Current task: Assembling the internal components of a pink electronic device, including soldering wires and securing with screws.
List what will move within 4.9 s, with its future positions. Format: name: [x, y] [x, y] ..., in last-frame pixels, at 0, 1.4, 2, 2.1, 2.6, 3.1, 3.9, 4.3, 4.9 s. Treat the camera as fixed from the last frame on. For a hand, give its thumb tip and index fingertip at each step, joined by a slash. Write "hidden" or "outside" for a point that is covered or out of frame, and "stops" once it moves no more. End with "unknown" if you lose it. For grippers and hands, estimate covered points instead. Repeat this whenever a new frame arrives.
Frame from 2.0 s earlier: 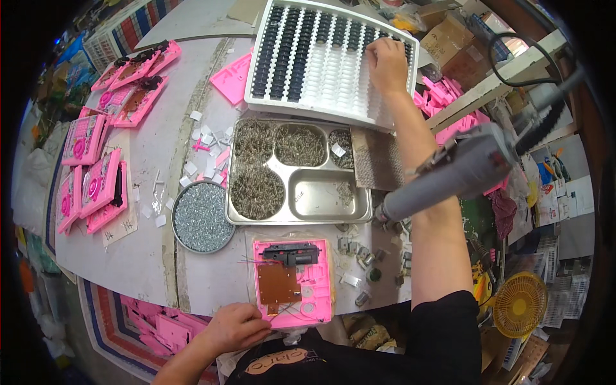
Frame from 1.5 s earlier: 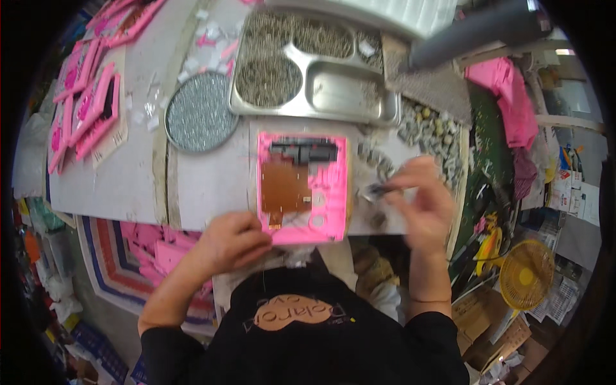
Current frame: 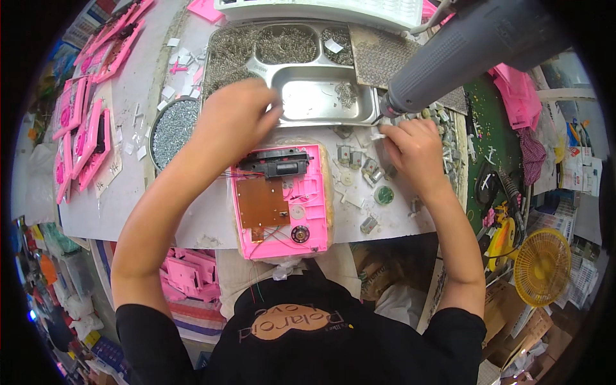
translucent white plastic piece: [378, 135] [354, 243] [318, 215] [307, 215] stops
small silver motor: hidden hidden hidden hidden hidden hidden [379, 185] [376, 207] [400, 220]
left hand: [274, 118]/[267, 113] [310, 201]/[297, 195] [280, 197]/[281, 195] [280, 199]/[282, 195] [289, 206]/[289, 199] [291, 224]/[294, 213] [326, 222]/[317, 193] [369, 218]/[366, 205] [360, 37]/[351, 35]
right hand: [387, 140]/[385, 134] [356, 252]/[354, 233] [333, 224]/[330, 214] [328, 225]/[325, 214] [322, 221]/[316, 208] [312, 223]/[305, 209] [382, 191]/[384, 174] [379, 225]/[380, 201] [413, 222]/[413, 215]

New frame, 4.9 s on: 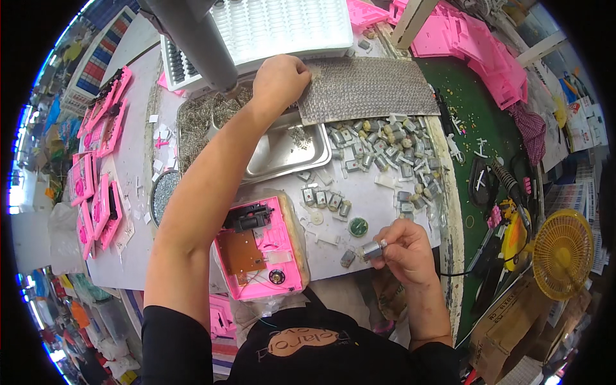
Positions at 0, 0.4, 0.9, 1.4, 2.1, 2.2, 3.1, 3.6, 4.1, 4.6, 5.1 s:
small silver motor: [372, 250] [382, 219] [363, 221] [300, 277] [294, 280] [292, 286] [320, 253] [283, 235] stops
left hand: [308, 72]/[302, 72] [334, 116]/[329, 113] [269, 282]/[273, 275] [289, 288]/[279, 273] [285, 288]/[276, 286] [284, 289]/[275, 286] [285, 256]/[280, 241] [250, 273]/[248, 262] [251, 260]/[247, 257] [227, 256]/[216, 245] [266, 237]/[267, 227]
right hand: [386, 250]/[386, 242] [390, 232]/[392, 225] [375, 223]/[360, 208] [306, 294]/[294, 262] [303, 289]/[292, 264] [301, 293]/[286, 276] [324, 259]/[318, 250] [291, 240]/[287, 226] [292, 235]/[289, 225] [262, 240]/[255, 237] [280, 234]/[276, 228]

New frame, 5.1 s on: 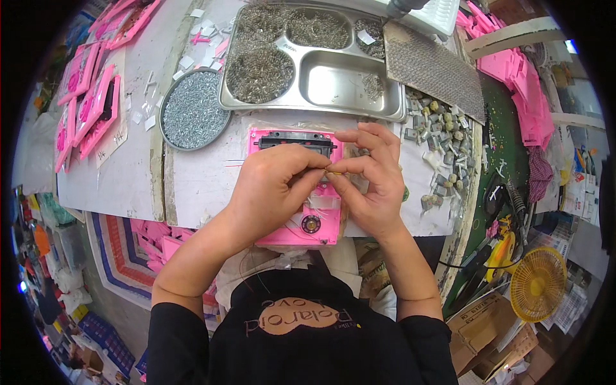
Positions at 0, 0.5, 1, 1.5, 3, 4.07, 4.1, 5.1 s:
black-handled soldering iron: [516, 200] [516, 200] [518, 252] [403, 229] [391, 225] [387, 226] [388, 226] [401, 225]
left hand: [316, 175]/[321, 165] [315, 183]/[316, 177] [313, 188]/[313, 181] stops
right hand: [329, 177]/[334, 168] [502, 224]/[501, 222] [521, 264]/[523, 253] [384, 250]/[397, 233] [375, 242]/[387, 227] [370, 243]/[383, 230] [371, 243]/[384, 229] [375, 243]/[393, 232]

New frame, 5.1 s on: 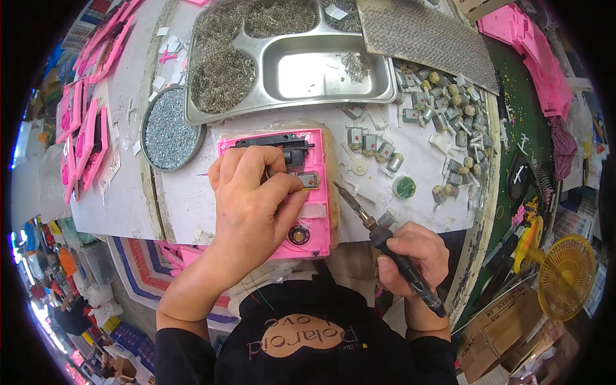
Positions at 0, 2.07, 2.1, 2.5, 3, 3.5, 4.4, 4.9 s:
black-handled soldering iron: [387, 243] [380, 233] [380, 232] [381, 232] [384, 232] [395, 219] [304, 149] [345, 220]
left hand: [295, 196]/[293, 189] [298, 183]/[302, 178] [298, 183]/[302, 178] [299, 185]/[302, 178] [279, 190]/[269, 154] [240, 175]/[238, 169] [272, 179]/[270, 179] [270, 182]/[263, 180]
right hand: [374, 252]/[391, 240] [370, 241]/[385, 229] [370, 242]/[385, 229] [372, 244]/[386, 230] [373, 242]/[389, 227] [381, 236]/[402, 218] [294, 179]/[288, 131] [338, 232]/[341, 220]

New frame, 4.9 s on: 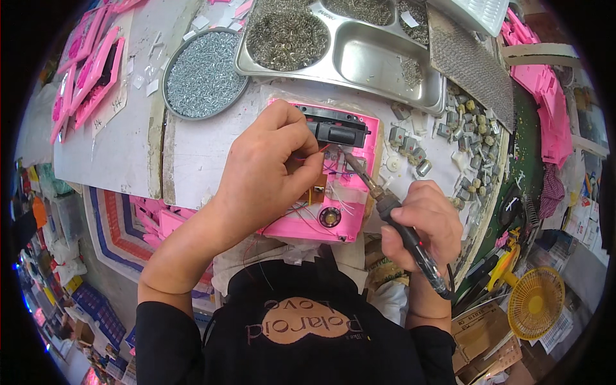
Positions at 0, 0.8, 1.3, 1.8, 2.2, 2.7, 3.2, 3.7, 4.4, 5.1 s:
black-handled soldering iron: [393, 211] [384, 209] [387, 210] [381, 204] [381, 204] [387, 208] [398, 212] [423, 228] [413, 222] [413, 222]
left hand: [313, 158]/[307, 153] [313, 155]/[304, 152] [313, 154]/[304, 154] [314, 152]/[304, 150] [313, 152]/[305, 149] [313, 149]/[305, 147] [284, 158]/[296, 142] [328, 170]/[339, 159] [336, 168]/[349, 161] unknown
right hand: [378, 221]/[396, 209] [370, 214]/[380, 208] [376, 215]/[386, 209] [372, 209]/[380, 201] [372, 208]/[381, 201] [375, 213]/[387, 203] [385, 217]/[399, 209] [408, 234]/[428, 225] [400, 228]/[417, 219] [400, 227]/[417, 219]

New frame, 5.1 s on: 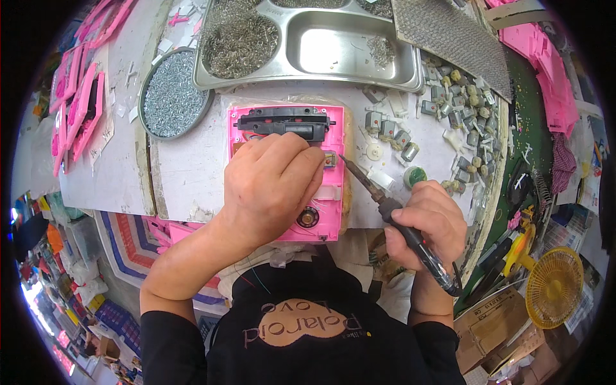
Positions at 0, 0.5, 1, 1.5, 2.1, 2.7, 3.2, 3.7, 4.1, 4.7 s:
black-handled soldering iron: [397, 215] [389, 214] [394, 217] [391, 215] [397, 216] [397, 217] [398, 217] [409, 206] [342, 162] [347, 186]
right hand: [385, 221]/[397, 211] [381, 220]/[391, 210] [383, 223]/[395, 213] [381, 220]/[391, 211] [385, 221]/[399, 211] [385, 223]/[400, 213] [386, 222]/[398, 214] [387, 223]/[410, 206] [322, 189]/[338, 154] [325, 207]/[340, 187]

